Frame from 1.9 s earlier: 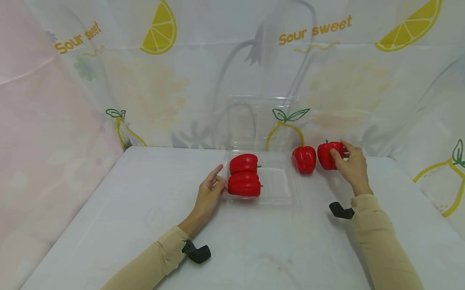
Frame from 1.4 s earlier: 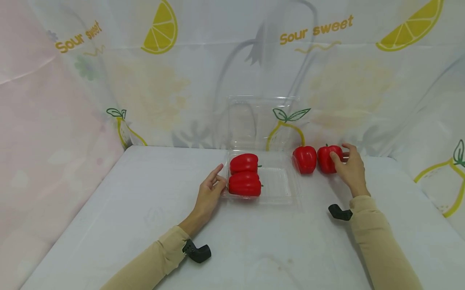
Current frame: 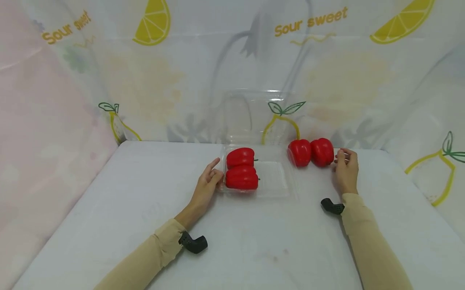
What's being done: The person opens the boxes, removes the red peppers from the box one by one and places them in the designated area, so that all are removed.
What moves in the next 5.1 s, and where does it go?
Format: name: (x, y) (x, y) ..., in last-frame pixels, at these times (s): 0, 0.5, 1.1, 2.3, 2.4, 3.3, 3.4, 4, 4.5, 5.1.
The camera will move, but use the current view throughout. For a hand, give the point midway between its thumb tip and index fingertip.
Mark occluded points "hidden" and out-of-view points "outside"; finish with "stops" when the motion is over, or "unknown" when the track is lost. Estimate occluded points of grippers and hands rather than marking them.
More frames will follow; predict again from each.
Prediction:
right hand: (339, 149) (347, 146) (333, 142) (261, 164) (259, 165) (242, 177) (242, 176) (241, 178) (242, 176) (247, 171)

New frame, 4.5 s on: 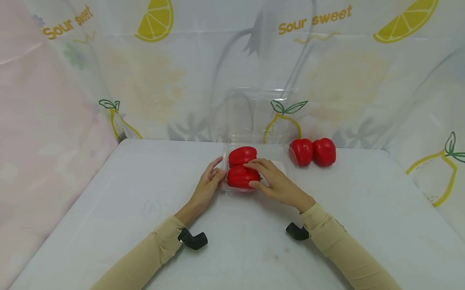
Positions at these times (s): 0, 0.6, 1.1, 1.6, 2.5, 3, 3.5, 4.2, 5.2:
red bell pepper: (243, 177) (248, 174) (250, 173) (255, 170) (265, 165) (273, 160) (285, 160) (300, 158) (312, 163)
right hand: (244, 175) (250, 170) (253, 169) (256, 165) (264, 164) (274, 157) (286, 156) (302, 152) (311, 159)

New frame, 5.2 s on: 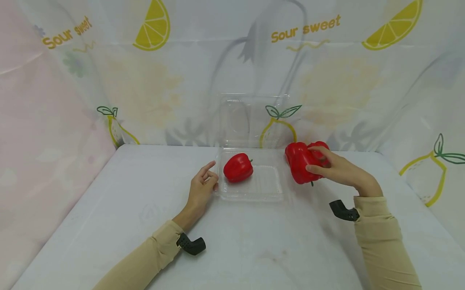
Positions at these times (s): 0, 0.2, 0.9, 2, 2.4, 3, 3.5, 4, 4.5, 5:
red bell pepper: (306, 166) (308, 171) (308, 178) (306, 178) stops
right hand: (305, 162) (306, 165) (304, 171) (301, 169) (304, 167) (295, 159) (272, 164) (253, 171) (246, 173) (235, 172)

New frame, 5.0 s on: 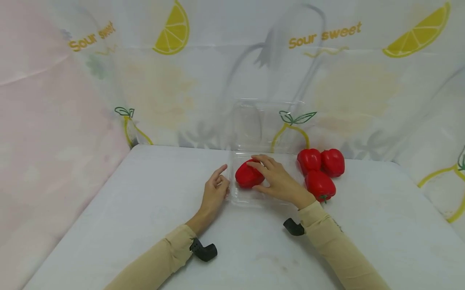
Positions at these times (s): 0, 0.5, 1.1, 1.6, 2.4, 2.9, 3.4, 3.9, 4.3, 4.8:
red bell pepper: (250, 174) (249, 175) (248, 176) (255, 176) (267, 172) (281, 169) (289, 167) (300, 167) (311, 166) (332, 165)
right hand: (247, 177) (239, 177) (241, 177) (248, 176) (261, 170) (275, 165) (286, 163) (297, 159) (309, 158) (333, 157)

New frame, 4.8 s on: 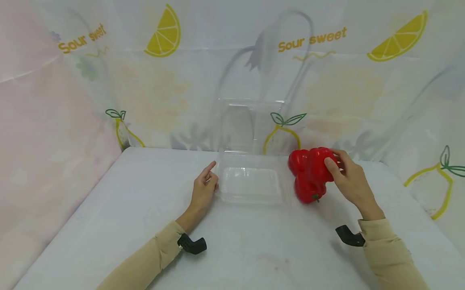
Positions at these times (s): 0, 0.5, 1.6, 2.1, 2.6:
red bell pepper: (321, 165) (331, 167) (340, 183) (336, 186) (336, 187)
right hand: (322, 157) (337, 159) (340, 175) stops

